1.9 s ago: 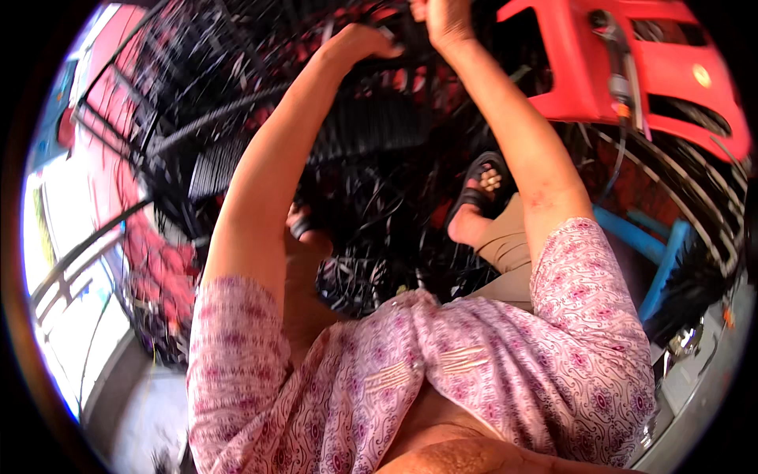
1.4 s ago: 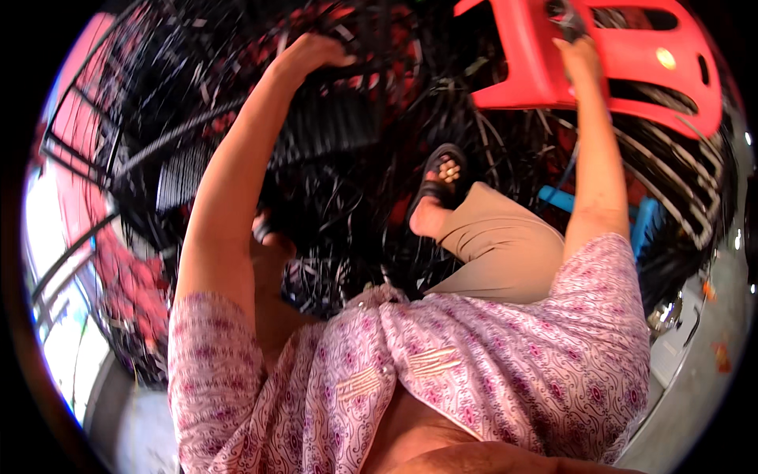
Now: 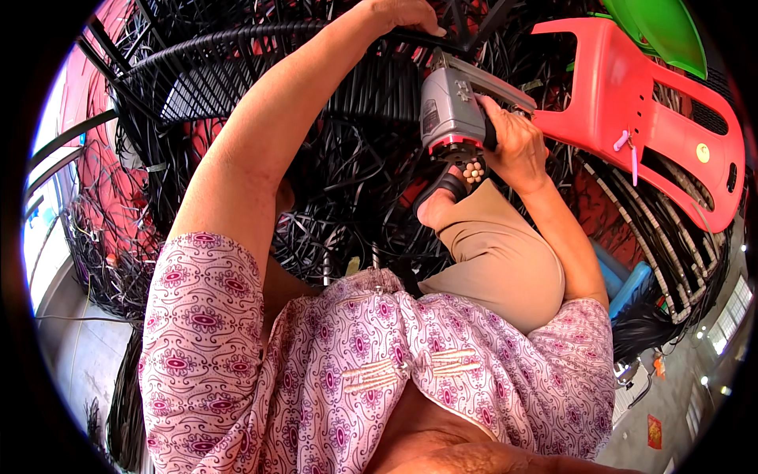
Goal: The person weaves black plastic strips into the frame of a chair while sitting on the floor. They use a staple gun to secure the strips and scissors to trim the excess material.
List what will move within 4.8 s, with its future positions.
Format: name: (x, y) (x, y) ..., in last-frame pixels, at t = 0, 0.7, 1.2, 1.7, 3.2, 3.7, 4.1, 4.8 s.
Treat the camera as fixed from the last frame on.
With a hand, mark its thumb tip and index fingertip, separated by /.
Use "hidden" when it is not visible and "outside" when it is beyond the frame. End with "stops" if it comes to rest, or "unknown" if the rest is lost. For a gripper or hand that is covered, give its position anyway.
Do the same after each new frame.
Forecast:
black woven chair frame: (278, 59) (285, 56) (282, 60) (337, 5) (225, 54) (209, 144) (235, 264) (235, 264)
gray pneumatic staple gun: (462, 107) (463, 107) (614, 111) (619, 85) (617, 74) stops
pink-handled scissors: (629, 148) (629, 148) (629, 148) (629, 148) (591, 277) (574, 329) (494, 303) (454, 270)
long black plastic strip: hidden hidden hidden hidden (379, 29) (314, 132) (333, 119) (333, 119)
left hand: (428, 39)/(422, 32) (433, 38)/(428, 30) (435, 37)/(424, 34) (427, 47)/(424, 44) (420, 80)/(405, 73) (404, 128)/(393, 120) (407, 167)/(404, 159) (429, 220)/(463, 227)
right hand: (483, 139)/(482, 93) (484, 140)/(484, 99) (587, 122)/(597, 120) (624, 61)/(638, 65) (585, 295)/(590, 288) (557, 345)/(566, 330) (491, 324)/(488, 314) (441, 293)/(426, 269)

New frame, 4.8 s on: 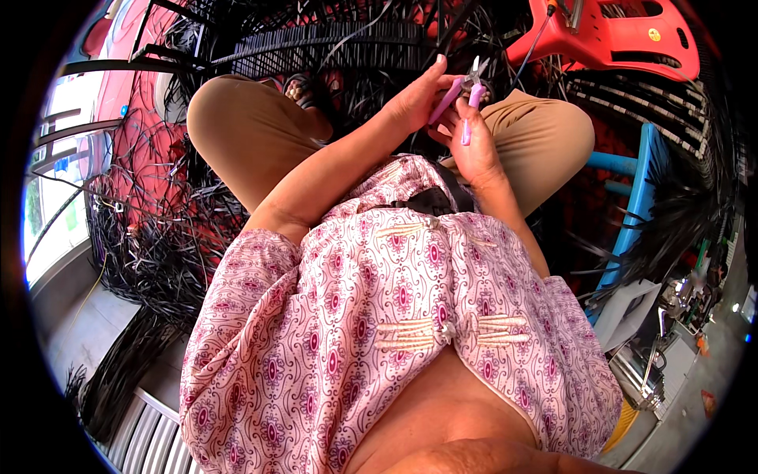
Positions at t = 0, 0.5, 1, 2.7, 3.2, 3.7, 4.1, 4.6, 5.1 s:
black woven chair frame: (302, 36) (305, 33) (310, 31) outside outside outside (322, 6) (323, 28) (333, 48)
pink-handled scissors: (468, 91) (471, 66) (458, 51) outside outside (590, 3) (597, 28) stops
long black plastic strip: (361, 28) (360, 30) (337, 34) outside outside outside (384, 19) (440, 67) (452, 79)
left hand: (438, 58)/(470, 82) (390, 54)/(385, 42) (379, 42)/(387, 26) outside outside (380, 36)/(385, 25) (384, 63)/(393, 43) (434, 101)/(416, 104) (442, 43)/(443, 23)
right hand: (461, 100)/(445, 97) (455, 85)/(461, 79) (459, 70)/(475, 44) (462, 2)/outside outside outside outside (431, 16)/(427, 20) (443, 53)/(439, 67)

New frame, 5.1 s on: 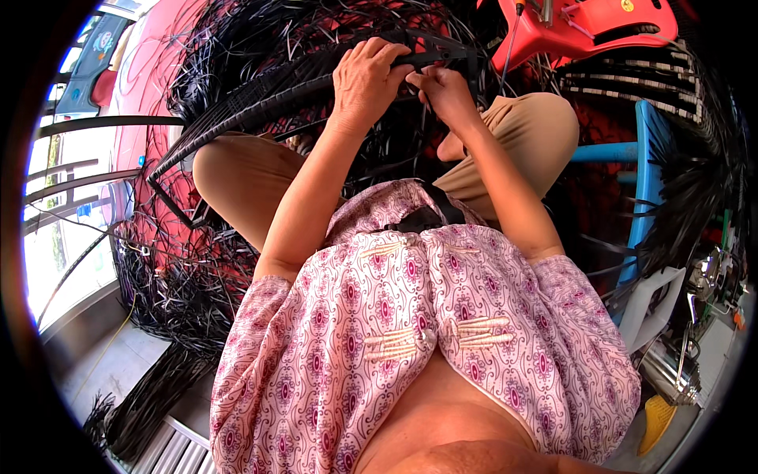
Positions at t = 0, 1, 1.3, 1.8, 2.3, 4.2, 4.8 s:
black woven chair frame: (302, 95) (304, 94) (309, 89) (310, 82) (312, 73) (306, 87) (316, 76)
long black plastic strip: (423, 101) (513, 106) (419, 59) (411, 43) (420, 23) (506, 107) (419, 54)
left hand: (408, 68)/(404, 48) (413, 70)/(395, 58) (419, 76)/(404, 62) (421, 74)/(402, 62) (425, 75)/(421, 58) (426, 86)/(409, 71) (424, 85)/(404, 63)
right hand: (414, 77)/(414, 91) outside (423, 52)/(424, 55) (407, 56)/(424, 61) (435, 14)/(431, 18) unknown

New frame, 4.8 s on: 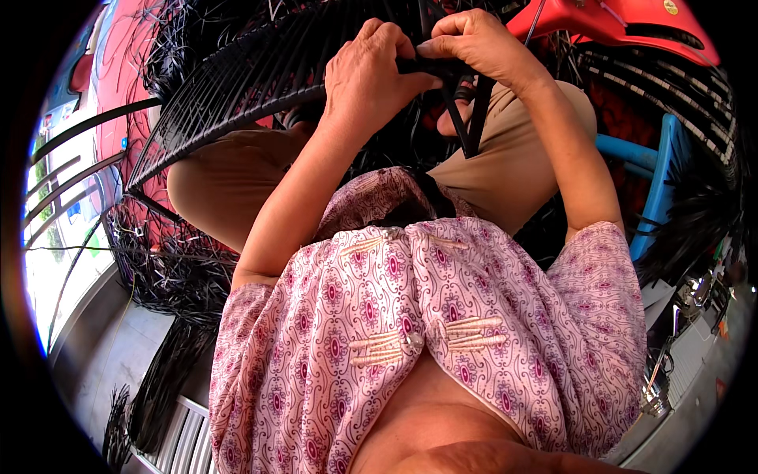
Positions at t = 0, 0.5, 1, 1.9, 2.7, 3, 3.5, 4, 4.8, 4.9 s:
black woven chair frame: (290, 73) (290, 69) (290, 74) (283, 89) (311, 88) (332, 90) (334, 93) (341, 84) (303, 98) (291, 100)
long black plastic strip: (422, 41) (423, 32) (439, 83) (602, 180) (575, 162) (552, 198) (477, 178) (508, 166) (528, 145) (526, 138)
left hand: (426, 81)/(403, 52) (436, 77)/(428, 54) (432, 73)/(425, 48) (440, 78)/(427, 55) (420, 61)/(407, 49) (401, 36)/(387, 32) (404, 80)/(405, 67) (414, 78)/(409, 63) (428, 85)/(417, 65) (426, 83)/(415, 65)
right hand: (419, 51)/(435, 55) (433, 25)/(438, 28) (428, 98)/(432, 73) (694, 346)/(690, 347) (648, 245)/(650, 244) (611, 283)/(619, 263) (677, 187)/(673, 195) (691, 205)/(689, 210) (445, 305)/(443, 304) (453, 304)/(450, 303)

